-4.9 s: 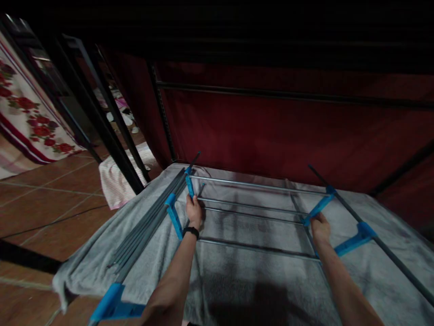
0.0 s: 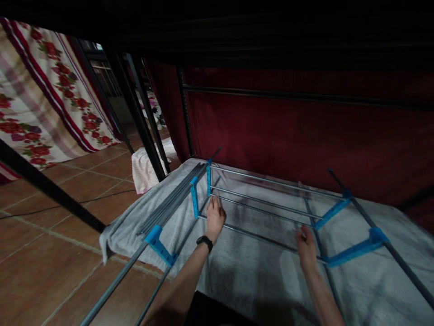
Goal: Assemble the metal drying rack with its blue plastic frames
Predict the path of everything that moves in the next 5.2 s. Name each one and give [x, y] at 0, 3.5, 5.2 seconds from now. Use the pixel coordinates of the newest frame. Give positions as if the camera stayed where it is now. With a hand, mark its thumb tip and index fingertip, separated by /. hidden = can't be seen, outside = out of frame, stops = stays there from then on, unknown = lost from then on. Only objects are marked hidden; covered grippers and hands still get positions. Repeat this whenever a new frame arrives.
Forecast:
gray metal rod: hidden [244, 210] [257, 245]
left hand: [219, 211]/[217, 196] [222, 196]/[222, 196] [254, 245]/[260, 243]

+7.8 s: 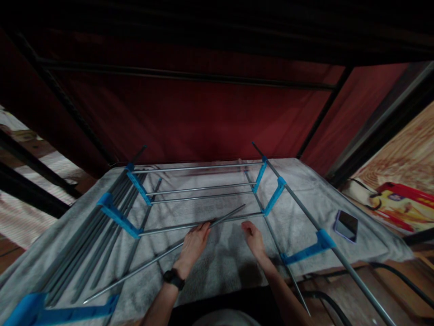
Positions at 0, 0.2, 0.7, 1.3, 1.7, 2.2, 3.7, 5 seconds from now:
gray metal rod: [180, 244] [180, 248] [187, 254] [186, 254] [187, 253] [189, 252] [189, 253] [187, 258]
left hand: [208, 231]/[210, 225] [206, 235]/[210, 229] [203, 251]/[210, 243] [207, 248]/[210, 241] [207, 247]/[210, 240] [206, 248]/[209, 240] [204, 249]/[208, 241] [203, 256]/[209, 246]
right hand: [243, 230]/[243, 227] [242, 239]/[241, 232] [244, 239]/[243, 236] [246, 238]/[240, 238] [245, 237]/[240, 238] [243, 234]/[239, 236] [240, 234]/[238, 234] [246, 212]/[244, 211]

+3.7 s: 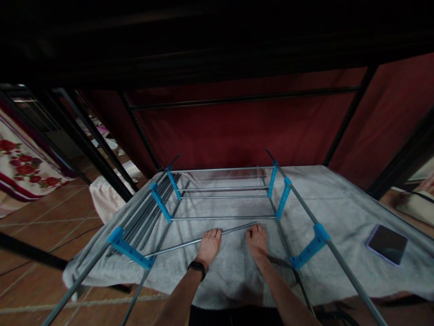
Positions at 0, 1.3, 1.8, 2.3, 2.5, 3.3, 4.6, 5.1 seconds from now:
gray metal rod: [205, 239] [203, 243] [209, 237] [219, 233] [219, 233] [219, 233] [207, 237] [215, 232]
left hand: [218, 237]/[221, 232] [216, 244]/[222, 237] [224, 238]/[230, 234] [239, 201]/[242, 200] [248, 196]/[253, 196] [249, 196]/[254, 195] [228, 230]/[233, 223] [229, 232]/[237, 227]
right hand: [251, 231]/[249, 231] [257, 211]/[256, 210] [266, 199]/[270, 196] unknown

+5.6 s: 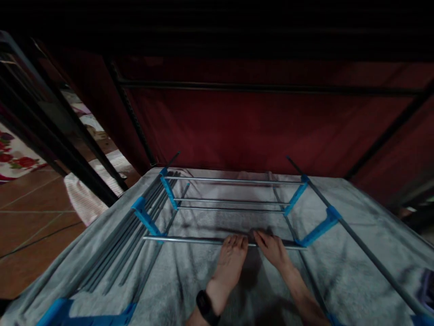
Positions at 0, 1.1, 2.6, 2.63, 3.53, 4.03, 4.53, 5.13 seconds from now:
metal drying rack with blue plastic frames: [231, 239] [231, 239] [229, 240] [229, 240] [230, 242] [220, 242] stops
gray metal rod: [224, 242] [226, 214] [229, 189] [229, 189] [229, 190] [229, 194] stops
left hand: [238, 251]/[248, 242] [236, 214]/[245, 207] [248, 193]/[251, 192] [248, 193]/[251, 192] [250, 195]/[251, 194] [246, 198]/[248, 198] [248, 198]/[251, 199] [214, 214]/[218, 205]
right hand: [257, 236]/[252, 239] [255, 196]/[254, 201] [299, 199]/[296, 190] [298, 199]/[296, 190] [296, 201]/[296, 192] [246, 198]/[238, 191] [198, 199]/[190, 196] [173, 197]/[174, 192]

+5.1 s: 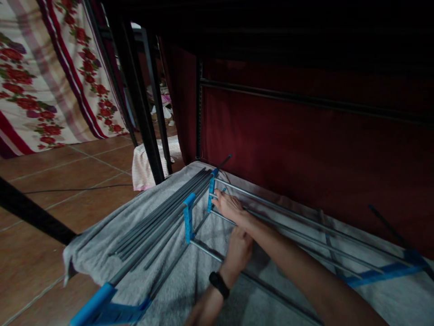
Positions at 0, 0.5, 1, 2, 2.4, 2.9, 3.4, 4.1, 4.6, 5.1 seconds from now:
left hand: [251, 238]/[259, 231] [217, 194]/[215, 186] [217, 194]/[215, 188] [219, 192]/[215, 191] [218, 194]/[215, 190] [216, 194]/[214, 186] [217, 194]/[213, 192] [215, 196]/[212, 189] [215, 195]/[213, 189] [218, 193]/[214, 188]
right hand: [214, 200]/[215, 195] [216, 196]/[215, 195] [212, 193]/[215, 194] [211, 190]/[215, 192] [210, 190]/[215, 192] [210, 192]/[213, 192] [209, 190]/[215, 190] [208, 190]/[215, 192] [209, 191]/[215, 194] [213, 191]/[216, 191]

